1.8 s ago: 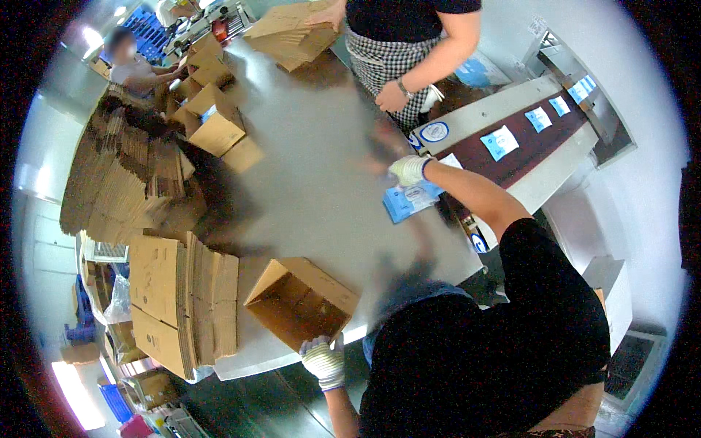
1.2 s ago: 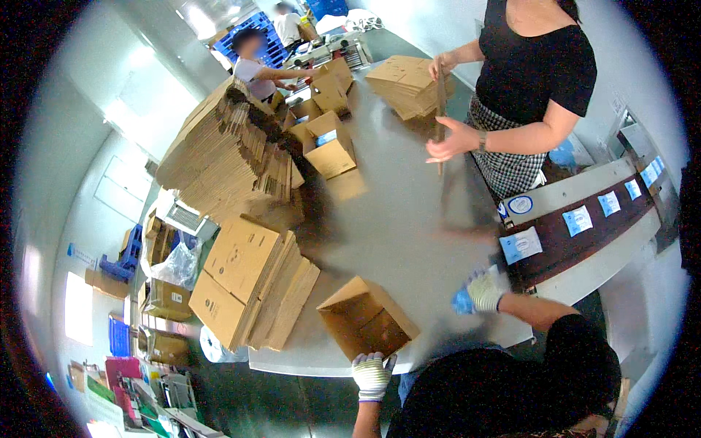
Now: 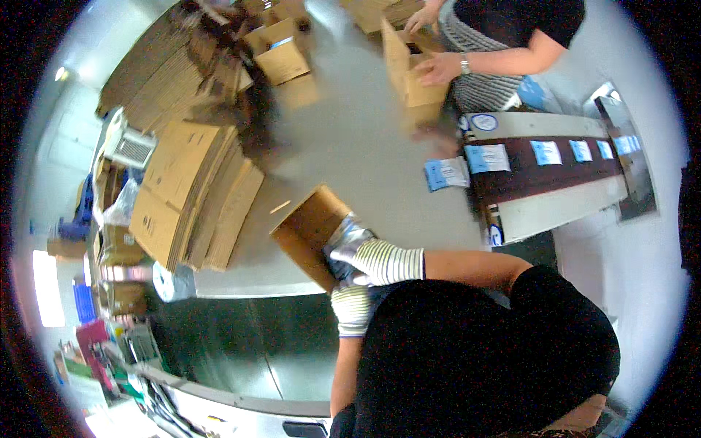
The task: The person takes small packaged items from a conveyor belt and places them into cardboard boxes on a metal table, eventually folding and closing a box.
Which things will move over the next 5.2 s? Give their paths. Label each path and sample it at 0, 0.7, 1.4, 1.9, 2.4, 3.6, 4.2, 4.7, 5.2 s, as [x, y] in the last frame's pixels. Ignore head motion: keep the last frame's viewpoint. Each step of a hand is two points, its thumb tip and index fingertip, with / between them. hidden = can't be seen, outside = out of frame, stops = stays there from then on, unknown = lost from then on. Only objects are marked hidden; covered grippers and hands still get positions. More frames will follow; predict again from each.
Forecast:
bunch of blue and white packets: [446, 173] [446, 173] [445, 175] [427, 217] [317, 226] [338, 232] stops
bunch of blue and white packets: hidden hidden hidden hidden [448, 172] [448, 172] [448, 172] [445, 175] [424, 243]
left hand: [366, 291]/[358, 285] [358, 282]/[351, 279] [357, 286]/[354, 284] [358, 281]/[353, 276] [363, 278]/[359, 275] [369, 280]/[363, 271] [359, 270]/[359, 269] [360, 268]/[358, 266] [367, 274]/[360, 266]
right hand: [354, 280]/[334, 255] [391, 253]/[380, 234] [454, 160]/[447, 149] [428, 228]/[432, 212] [332, 243]/[320, 227] [372, 241]/[361, 223] [446, 213]/[447, 204] [447, 166]/[444, 159] [431, 249]/[429, 228]

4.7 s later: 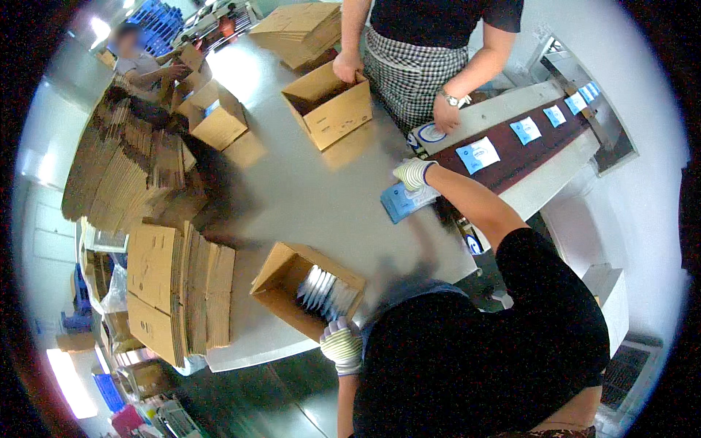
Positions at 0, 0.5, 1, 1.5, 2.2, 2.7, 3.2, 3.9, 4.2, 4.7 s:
brown cardboard box: [307, 291] [311, 286] [314, 279] [311, 274] [291, 231] [224, 135] stops
brown cardboard box: [156, 291] [156, 291] [156, 291] [156, 291] [156, 291] [156, 291] [157, 291] [265, 335] [302, 318] [323, 312]
bunch of blue and white packets: [407, 199] [404, 274] [279, 282] [292, 278] hidden hidden hidden hidden hidden hidden
left hand: [347, 321]/[344, 320] [355, 323]/[347, 318] [354, 320]/[347, 313] [353, 318]/[346, 308] [328, 333]/[312, 325] [320, 341]/[306, 333] [328, 345]/[316, 340] [242, 394]/[233, 381] [252, 389]/[247, 377] [286, 358]/[274, 356]
right hand: [408, 189]/[403, 182] [413, 277]/[406, 256] [293, 278]/[282, 266] [346, 314]/[350, 303] [303, 262]/[298, 253] [191, 279]/[166, 245] [189, 252]/[177, 242] [306, 264]/[308, 253] [339, 250]/[335, 237] [347, 257]/[350, 210]

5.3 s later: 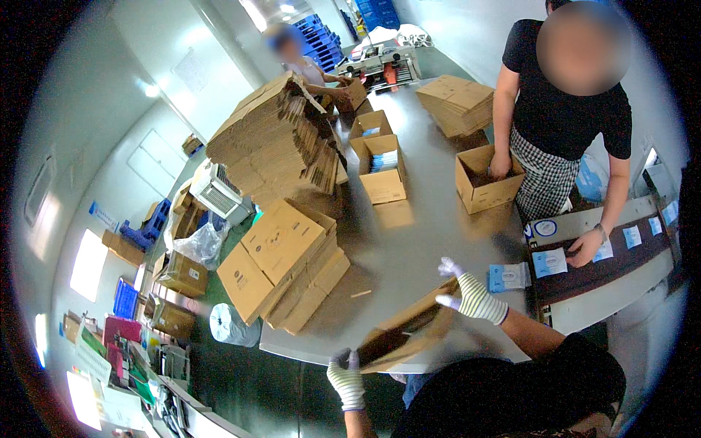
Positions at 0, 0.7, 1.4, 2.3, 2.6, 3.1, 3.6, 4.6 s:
brown cardboard box: [407, 328] [409, 329] [399, 333] [399, 345] [399, 332] [403, 313] stops
left hand: [359, 355]/[350, 351] [423, 340]/[411, 349] [407, 343]/[399, 344] [353, 364]/[351, 349] [390, 368]/[389, 365] [421, 356]/[418, 351] stops
right hand: [439, 304]/[445, 263] [426, 318]/[434, 285] [435, 316]/[443, 296] [416, 364]/[415, 359] [423, 356]/[415, 336] [399, 372]/[385, 366] [398, 383]/[387, 372] [399, 373]/[401, 364]

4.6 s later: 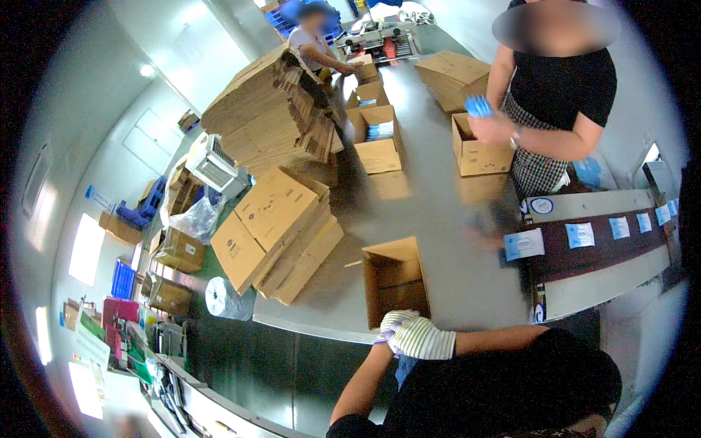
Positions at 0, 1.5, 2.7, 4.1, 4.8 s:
brown cardboard box: [395, 283] [386, 281] [383, 281] [410, 295] [398, 291]
bunch of blue and white packets: [524, 244] [524, 244] [499, 248] [423, 318] [416, 306]
left hand: [416, 326]/[414, 322] [414, 318]/[404, 311] [404, 319]/[403, 317] [447, 337]/[448, 325] [421, 324]/[422, 314]
right hand: [390, 345]/[392, 336] [381, 348]/[378, 349] [485, 228]/[485, 228] [423, 320]/[421, 311] [421, 323]/[414, 314]

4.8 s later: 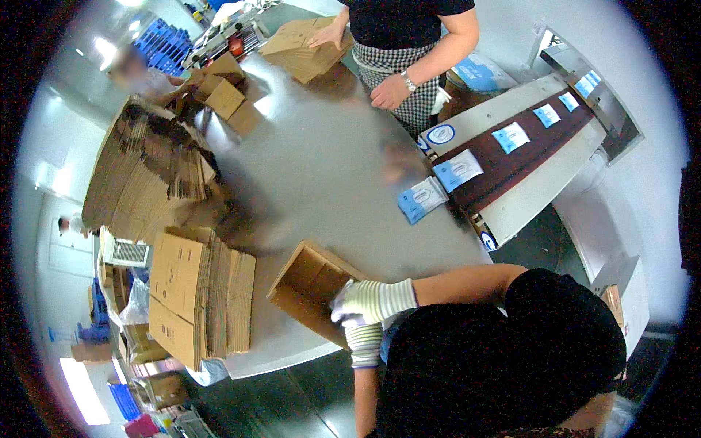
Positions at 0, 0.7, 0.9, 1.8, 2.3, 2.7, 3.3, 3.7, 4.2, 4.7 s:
brown cardboard box: [320, 293] [315, 295] [315, 297] [328, 280] [323, 290] [334, 293] [354, 296] [335, 311] [335, 313] [346, 302]
bunch of blue and white packets: [343, 303] [330, 292] [330, 292] hidden hidden hidden hidden hidden hidden hidden
bunch of blue and white packets: [422, 199] [414, 198] [414, 199] [254, 273] [277, 277] hidden hidden hidden hidden hidden
bunch of blue and white packets: hidden hidden hidden [406, 202] [406, 202] [406, 202] [406, 202] [406, 202] [408, 207] [372, 265]
left hand: [359, 314]/[355, 303] [363, 312]/[357, 308] [363, 310]/[356, 304] [316, 282]/[314, 276] [332, 279]/[324, 270] [309, 271]/[307, 272] [360, 298]/[353, 289] [367, 312]/[345, 290] [361, 310]/[342, 293] [359, 301]/[346, 289]
right hand: [349, 325]/[338, 318] [418, 183]/[415, 175] [416, 186]/[407, 179] [285, 282]/[271, 259] [296, 277]/[281, 266] [339, 301]/[334, 298] [397, 224]/[390, 210] [427, 181]/[426, 167] [416, 207]/[412, 199] [390, 281]/[384, 256]

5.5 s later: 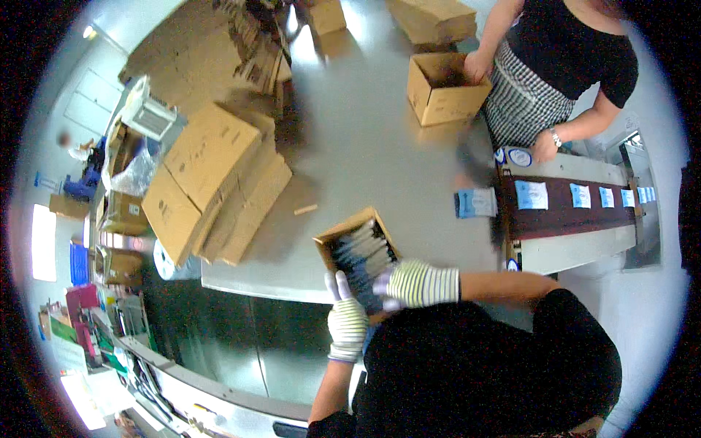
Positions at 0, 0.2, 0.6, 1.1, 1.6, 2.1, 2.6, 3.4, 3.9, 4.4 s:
brown cardboard box: [361, 263] [372, 242] [358, 143] [337, 27] stops
brown cardboard box: [200, 181] [200, 181] [200, 181] [197, 170] [199, 164] [377, 225] [405, 254] [385, 253] [385, 249] [350, 222]
left hand: [353, 303]/[338, 273] [352, 269]/[342, 238] [299, 252]/[286, 232] [201, 254]/[176, 239] [207, 253]/[197, 241] [210, 391]/[198, 356] [307, 268]/[320, 261] [317, 262]/[317, 253] [385, 257]/[369, 258] [328, 226]/[330, 230]
right hand: [386, 302]/[381, 286] [385, 304]/[385, 294] [351, 168]/[350, 158] [385, 241]/[382, 228] [419, 271]/[417, 259] [441, 233]/[434, 219] [476, 211]/[475, 200] [424, 253]/[431, 227] [415, 248]/[419, 231] [436, 254]/[448, 237]

